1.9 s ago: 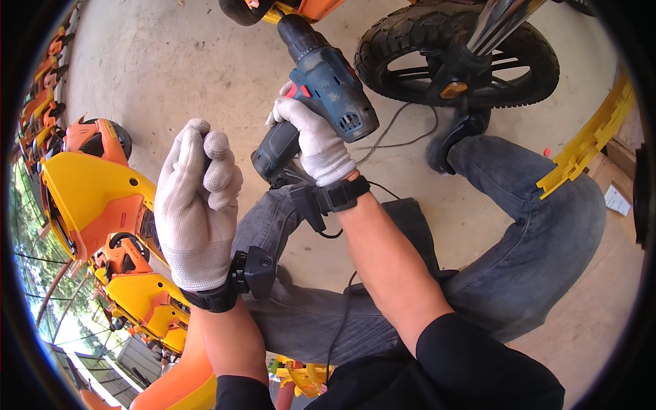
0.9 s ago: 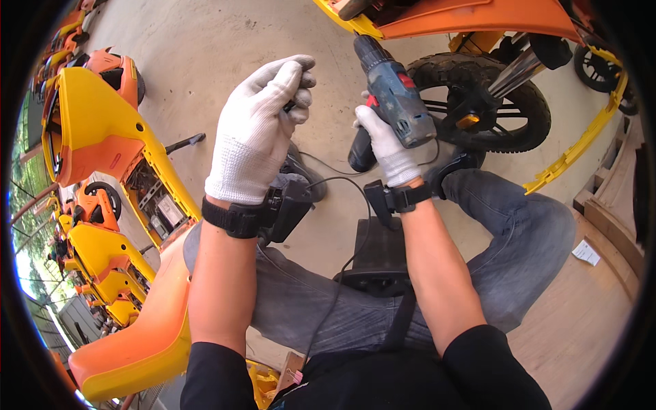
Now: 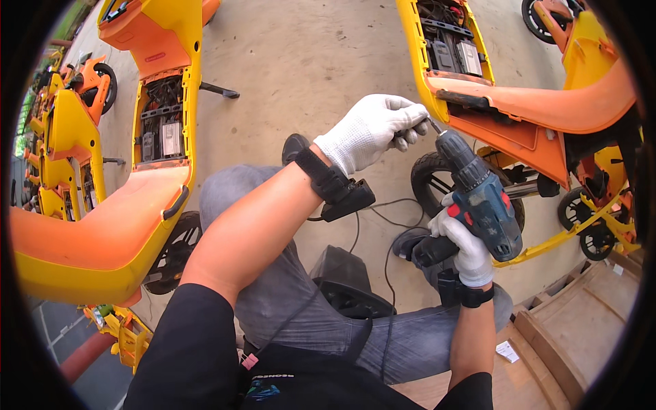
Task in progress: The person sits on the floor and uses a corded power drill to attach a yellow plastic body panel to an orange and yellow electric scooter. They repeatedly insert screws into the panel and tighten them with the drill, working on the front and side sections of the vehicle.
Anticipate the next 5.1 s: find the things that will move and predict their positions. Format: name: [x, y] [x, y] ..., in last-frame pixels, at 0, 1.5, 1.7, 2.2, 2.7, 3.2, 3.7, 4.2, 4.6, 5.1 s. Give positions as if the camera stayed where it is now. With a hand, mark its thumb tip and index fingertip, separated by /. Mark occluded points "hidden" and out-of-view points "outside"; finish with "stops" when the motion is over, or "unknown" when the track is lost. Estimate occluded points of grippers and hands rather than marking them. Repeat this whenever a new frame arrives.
blue power drill: [482, 205] [476, 208] [472, 210] [429, 219] [397, 224] [391, 219] [396, 195] [390, 146] hidden hidden
small dark screw: [428, 121] [420, 119] [418, 122] [416, 122] [421, 139] [438, 131] [452, 125] [439, 121] hidden hidden
left hand: [421, 109]/[427, 121] [419, 105]/[419, 120] [418, 107]/[416, 123] [415, 110]/[417, 124] [425, 129]/[424, 140] [435, 139]/[424, 145] [401, 116]/[409, 111] [402, 83]/[421, 88] [400, 77]/[426, 70] [410, 81]/[431, 81]
right hand: [447, 219]/[447, 200] [442, 220]/[444, 201] [442, 219]/[445, 202] [422, 226]/[435, 194] [403, 241]/[417, 211] [404, 238]/[412, 207] [399, 216]/[416, 190] [362, 160]/[384, 157] [363, 139]/[389, 143] [380, 139]/[397, 139]

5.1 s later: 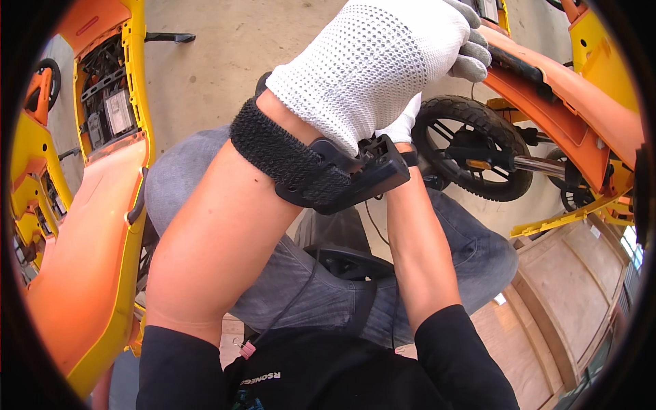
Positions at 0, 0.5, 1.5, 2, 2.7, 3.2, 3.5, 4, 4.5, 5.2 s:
blue power drill: hidden hidden [403, 77] [399, 82] [421, 105] [497, 158] [501, 163] [507, 167] [511, 167] [514, 171]
left hand: [479, 31]/[502, 38] [459, 26]/[480, 30] [451, 34]/[474, 33] [432, 27]/[446, 19] [443, 7]/[451, 32] [417, 36]/[427, 33] [429, 34]/[432, 44] [434, 36]/[438, 43] [442, 35]/[443, 40] [447, 48]/[444, 56]
right hand: [376, 76]/[394, 76] [376, 69]/[394, 71] [373, 72]/[395, 75] [381, 90]/[406, 90] [406, 117]/[404, 109] [467, 188]/[456, 155] [468, 186]/[462, 155] [475, 187]/[469, 159] [478, 187]/[473, 157] [481, 193]/[474, 164]

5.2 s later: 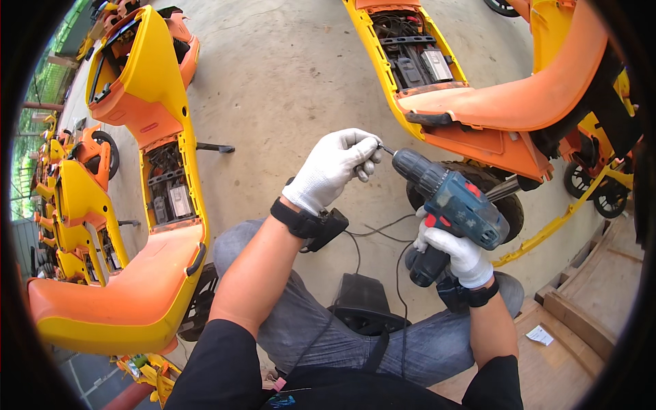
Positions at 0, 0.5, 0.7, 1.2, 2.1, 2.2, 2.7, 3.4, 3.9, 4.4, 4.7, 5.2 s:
blue power drill: [457, 205] [457, 201] [452, 203] [440, 224] [469, 255] [473, 258] [546, 284] [551, 284] [572, 242] [590, 193] [584, 179] [586, 187]
black plastic stool: [366, 304] [366, 304] [366, 304] [366, 304] [366, 304] [366, 304] [366, 304] [372, 307] [394, 296] [468, 290] [469, 293] [475, 295]
small dark screw: [380, 146] [372, 148] [364, 152] hidden hidden hidden hidden [569, 245] [579, 199] [586, 151] [577, 143] [581, 149]
left hand: [374, 140]/[379, 145] [366, 138]/[367, 149] [362, 140]/[361, 152] [365, 150]/[365, 160] [378, 168]/[391, 182] [379, 178]/[390, 185] [359, 206]/[367, 211] [369, 325]/[358, 302] [391, 329]/[380, 319] [474, 318]/[459, 310] [481, 310]/[466, 306] [489, 298]/[472, 292]
right hand: [428, 231]/[423, 212] [431, 229]/[423, 210] [427, 235]/[423, 213] [426, 259]/[436, 233] [450, 291]/[453, 268] [451, 291]/[454, 267] [511, 311]/[522, 280] [549, 275]/[546, 266] [567, 235]/[561, 229] [585, 187]/[579, 183] [580, 178]/[573, 173] [582, 183]/[575, 178]

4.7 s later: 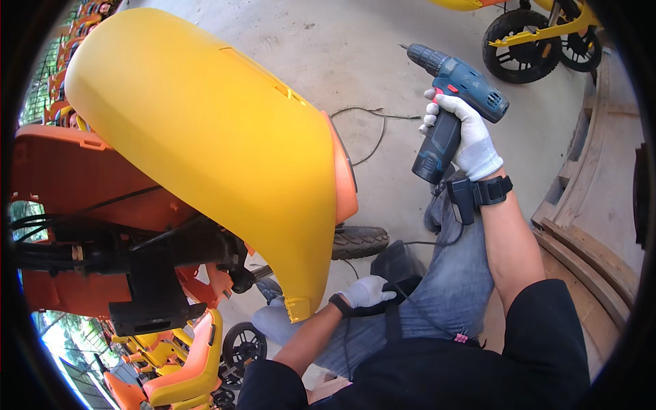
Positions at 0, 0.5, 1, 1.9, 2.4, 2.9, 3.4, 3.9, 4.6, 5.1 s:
blue power drill: [459, 86] [469, 97] [464, 93] [427, 129] [374, 100] [372, 95] [355, 96] [352, 110] [343, 146] [260, 376]
yellow scooter front panel: [220, 138] [220, 138] [220, 138] [291, 133] [264, 147] [241, 152] [238, 146] [195, 198] [190, 241] [140, 351]
black plastic stool: [395, 272] [395, 277] [397, 296] [388, 304] stops
small dark screw: [401, 45] [413, 49] [405, 53] [373, 113] hidden hidden hidden hidden hidden hidden
left hand: [395, 295]/[385, 290] [395, 286]/[375, 283] [395, 291]/[376, 285] [345, 268]/[323, 252] [303, 297]/[271, 292] [253, 302]/[229, 299] [257, 281]/[229, 276] [308, 307]/[299, 289] [260, 315]/[274, 290] [196, 375]/[187, 345]
right hand: [441, 96]/[429, 93] [452, 100]/[438, 97] [441, 97]/[430, 96] [407, 149]/[404, 148] [355, 118]/[348, 117] [355, 115]/[345, 112] [343, 116]/[329, 116] [336, 130]/[320, 128] [335, 181]/[306, 165] outside/[239, 396]

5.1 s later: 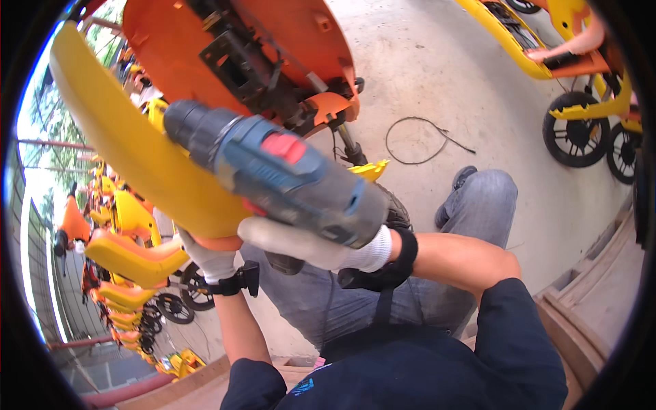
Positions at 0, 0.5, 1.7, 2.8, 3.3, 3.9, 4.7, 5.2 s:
blue power drill: [282, 174] [311, 190] [460, 102] [431, 77] [456, 95] [399, 136] [395, 154] [411, 154]
yellow scooter front panel: [149, 164] [166, 158] [193, 153] stops
left hand: [176, 223]/[191, 193] [207, 186]/[206, 172] [230, 221]/[246, 221] [369, 123]/[373, 127] [368, 225]/[374, 229] [312, 172]/[320, 179] [295, 166]/[300, 156] [297, 164]/[308, 159]
right hand: [253, 235]/[240, 189] [316, 219]/[314, 193] [434, 83]/[430, 83] [404, 71]/[397, 74] [429, 104]/[420, 106] [399, 170]/[387, 142] [396, 191]/[378, 159] [404, 190]/[395, 179]

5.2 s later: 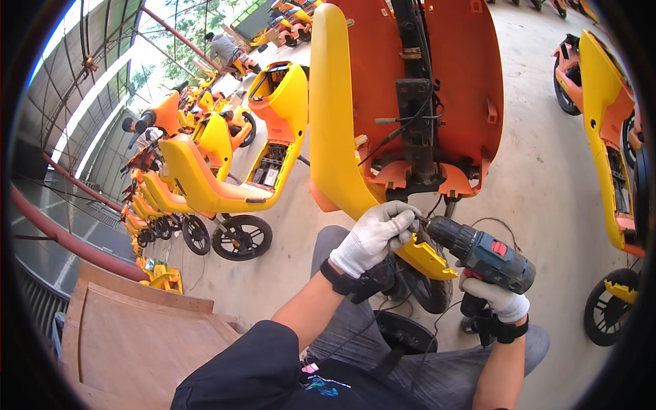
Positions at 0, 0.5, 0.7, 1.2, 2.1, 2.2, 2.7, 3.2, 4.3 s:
blue power drill: [490, 258] [491, 263] [493, 265] [494, 257] [497, 250] [497, 250] [495, 248] [487, 242] [494, 246]
small dark screw: [418, 217] [415, 231] [416, 234] [420, 242] [425, 219] [425, 218] [429, 212] [428, 205] [423, 200]
left hand: [408, 212]/[416, 214] [413, 220]/[412, 234] [415, 224]/[412, 238] [418, 234]/[414, 246] [420, 209]/[421, 215] [416, 211]/[421, 218] [422, 203]/[423, 209] [418, 195]/[427, 199] [412, 194]/[419, 196]
right hand: [468, 282]/[467, 270] [472, 290]/[473, 277] [473, 290]/[476, 279] [479, 279]/[479, 268] [477, 277]/[478, 263] [477, 279]/[475, 263] [475, 277]/[472, 256] [466, 271]/[462, 255] [470, 273]/[469, 261]

